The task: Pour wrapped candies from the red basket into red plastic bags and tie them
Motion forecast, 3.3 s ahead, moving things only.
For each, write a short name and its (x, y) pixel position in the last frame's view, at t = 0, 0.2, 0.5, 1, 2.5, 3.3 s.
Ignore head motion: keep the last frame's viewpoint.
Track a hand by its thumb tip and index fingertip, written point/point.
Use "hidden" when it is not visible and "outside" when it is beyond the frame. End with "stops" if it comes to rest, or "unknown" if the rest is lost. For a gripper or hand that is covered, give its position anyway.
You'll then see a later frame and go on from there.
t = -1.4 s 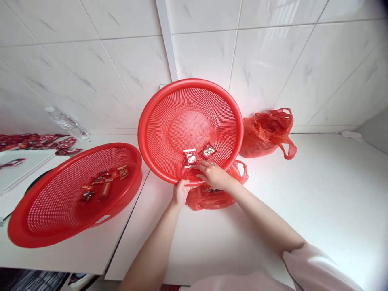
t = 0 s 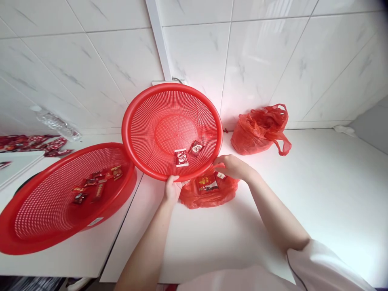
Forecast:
red perforated plastic basket: (172, 133) (176, 131) (201, 130) (176, 129) (198, 132) (168, 131)
red candy packet with white edges: (181, 158) (181, 158) (200, 160) hidden hidden (202, 181)
dark red candy with round white label: (196, 149) (196, 149) (196, 149) (196, 149) (212, 162) (221, 190)
left hand: (179, 175)/(182, 167) (182, 176)/(184, 169) (195, 184)/(198, 174) (182, 177)/(185, 171) (191, 182)/(195, 173) (175, 175)/(176, 173)
right hand: (217, 169)/(213, 168) (214, 159)/(211, 161) (199, 175)/(196, 159) unknown

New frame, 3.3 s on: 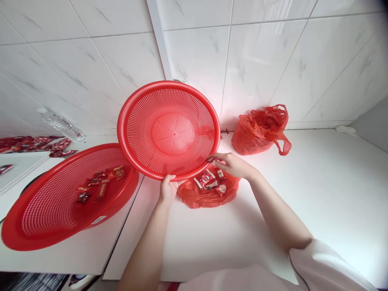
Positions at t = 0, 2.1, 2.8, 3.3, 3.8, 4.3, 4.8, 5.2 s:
red perforated plastic basket: (169, 131) (34, 240) (61, 197) stops
red perforated plastic basket: (74, 196) (164, 146) stops
left hand: (176, 175)/(176, 173) (167, 171)/(153, 162) (167, 172)/(153, 162) (168, 172)/(152, 160) (165, 175)/(163, 169) (182, 194)/(178, 199) (170, 189)/(168, 195) (175, 191)/(174, 191)
right hand: (214, 163)/(206, 162) (111, 233)/(113, 209) outside/(44, 281) unknown

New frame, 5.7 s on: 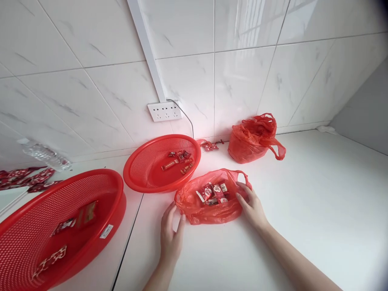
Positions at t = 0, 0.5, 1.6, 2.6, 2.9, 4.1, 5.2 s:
red plastic bag: (210, 197) (210, 197) (217, 199) (229, 203) (243, 202) (236, 217) (245, 191)
left hand: (183, 214)/(179, 204) (184, 214)/(169, 198) (189, 215)/(190, 208) (181, 191)/(177, 192) (181, 173)/(181, 163) (215, 196)/(234, 184) (191, 175)/(192, 186)
right hand: (239, 193)/(236, 184) (236, 195)/(231, 187) (243, 197)/(238, 186) (260, 176)/(255, 164) (278, 161)/(270, 154) (242, 184)/(238, 183) (281, 137)/(270, 147)

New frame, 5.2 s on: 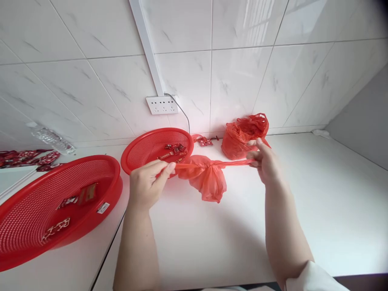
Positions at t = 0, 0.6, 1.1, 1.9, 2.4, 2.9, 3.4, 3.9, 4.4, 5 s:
red plastic bag: (207, 179) (214, 192) (266, 187) (361, 179) stops
red bag stuffed with spare bags: (243, 137) (243, 137) (243, 137) (243, 137) (248, 159) (251, 148) (245, 149) (249, 147) stops
red plastic bag: hidden hidden hidden hidden hidden hidden hidden (284, 109) (210, 168) (209, 178)
left hand: (173, 165)/(174, 175) (183, 171)/(180, 181) (177, 175)/(178, 173) (177, 176)/(179, 172) (180, 179)/(183, 175) (181, 178)/(182, 176) (182, 178)/(182, 177) (186, 175)/(186, 171) (202, 161)/(202, 156) (174, 159)/(171, 155)
right hand: (257, 137)/(249, 146) (212, 192)/(210, 170) unknown

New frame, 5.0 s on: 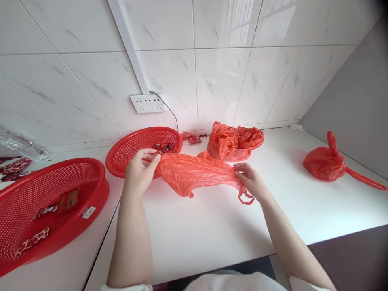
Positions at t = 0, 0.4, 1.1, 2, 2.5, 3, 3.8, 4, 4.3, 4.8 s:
red perforated plastic basket: (144, 152) (144, 152) (144, 152) (144, 152) (144, 152) (144, 152) (144, 152) (144, 152) (145, 153) (150, 140)
red plastic bag: (197, 173) (213, 178) (199, 170) (202, 186) (195, 188) (193, 193) (188, 194) (188, 194) (182, 194) (190, 186)
left hand: (162, 156)/(159, 153) (203, 183)/(205, 189) (205, 196)/(204, 176) (187, 185)/(183, 186) (194, 198)/(186, 185) (189, 202)/(185, 191) (162, 174)/(178, 179) (144, 172)/(166, 175) (155, 176)/(158, 176) (165, 179)/(165, 175)
right hand: (236, 171)/(236, 167) (215, 206)/(207, 197) (217, 182)/(213, 165) (227, 181)/(226, 176) (198, 197)/(201, 198) (209, 185)/(211, 183) (206, 202)/(198, 181) (203, 197)/(198, 181) (194, 216)/(186, 202) (202, 188)/(200, 186)

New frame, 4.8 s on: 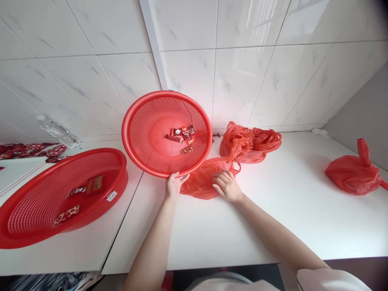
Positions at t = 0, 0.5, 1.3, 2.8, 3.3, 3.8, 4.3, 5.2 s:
red perforated plastic basket: (167, 134) (180, 128) (188, 134) (194, 135) (165, 129) (164, 127) (197, 136) (171, 129)
small dark wrapped candy: (190, 129) (190, 129) (205, 167) (217, 161) (210, 167) (205, 170) stops
small red patterned candy: hidden hidden hidden (188, 162) (188, 162) (188, 162) (196, 171) (205, 167)
left hand: (179, 172)/(179, 168) (186, 175)/(185, 167) (187, 176)/(183, 167) (188, 177)/(185, 169) (177, 174)/(171, 166) (178, 175)/(172, 166) (187, 178)/(184, 171) (175, 174)/(168, 167)
right hand: (213, 184)/(211, 182) (199, 180)/(195, 167) (205, 172)/(204, 162) (219, 164)/(214, 159) (214, 164)/(214, 160) (201, 178)/(203, 182) (201, 175)/(196, 167) (213, 171)/(212, 156)

